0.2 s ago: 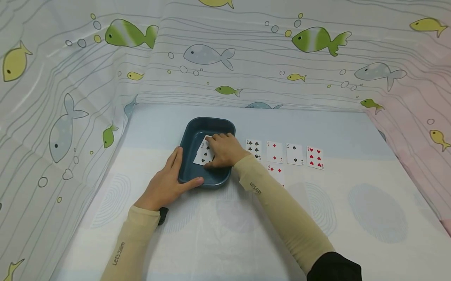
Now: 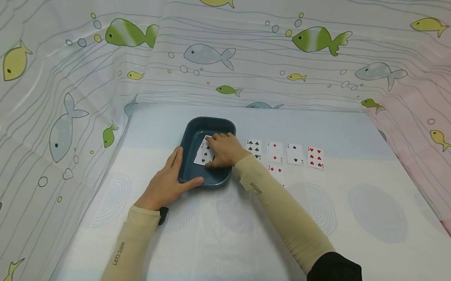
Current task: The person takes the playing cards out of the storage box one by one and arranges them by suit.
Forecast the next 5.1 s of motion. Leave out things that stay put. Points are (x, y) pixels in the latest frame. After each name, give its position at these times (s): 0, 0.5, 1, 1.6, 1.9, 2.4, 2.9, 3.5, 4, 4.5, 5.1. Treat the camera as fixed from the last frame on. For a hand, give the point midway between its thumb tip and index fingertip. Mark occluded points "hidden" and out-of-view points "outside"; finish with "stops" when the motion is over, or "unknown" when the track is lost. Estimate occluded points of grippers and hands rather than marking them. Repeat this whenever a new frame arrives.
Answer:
three of spades playing card: (206, 153) (205, 152) (204, 153) (204, 145) (204, 142) (209, 143) (224, 149) (267, 161) (294, 172) (299, 180) (299, 179)
right hand: (201, 152) (201, 151) (200, 150) (200, 144) (200, 141) (204, 142) (221, 150) (264, 161) (291, 172) (295, 180) (296, 179)

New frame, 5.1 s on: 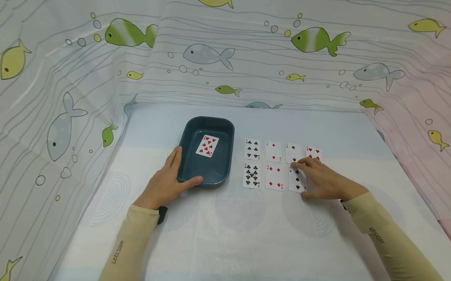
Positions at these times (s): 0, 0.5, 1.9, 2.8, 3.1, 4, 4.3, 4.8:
right hand: (294, 179) (291, 176) (258, 140) (229, 127) (216, 126) (201, 137) (200, 141) (201, 143)

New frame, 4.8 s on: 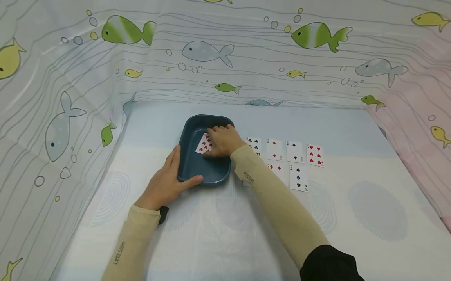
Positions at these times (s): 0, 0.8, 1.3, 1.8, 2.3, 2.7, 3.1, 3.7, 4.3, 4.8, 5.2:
eight of hearts playing card: (206, 144) (205, 144) (205, 140) (205, 139) (206, 140) (212, 137) (229, 133) (255, 139) (295, 144) (318, 164) (320, 176)
right hand: (201, 142) (199, 141) (198, 138) (199, 137) (198, 138) (205, 136) (222, 133) (249, 139) (290, 144) (313, 166) (316, 177)

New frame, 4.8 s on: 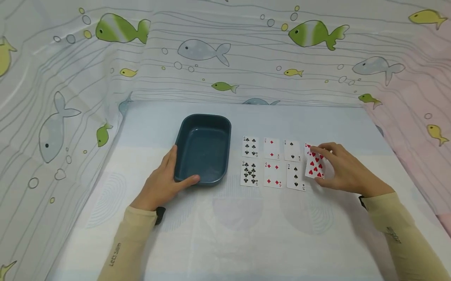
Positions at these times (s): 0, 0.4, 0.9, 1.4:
eight of hearts playing card: (315, 163) (317, 175) (318, 178) (318, 179)
right hand: (311, 165) (313, 176) (312, 180) (313, 181)

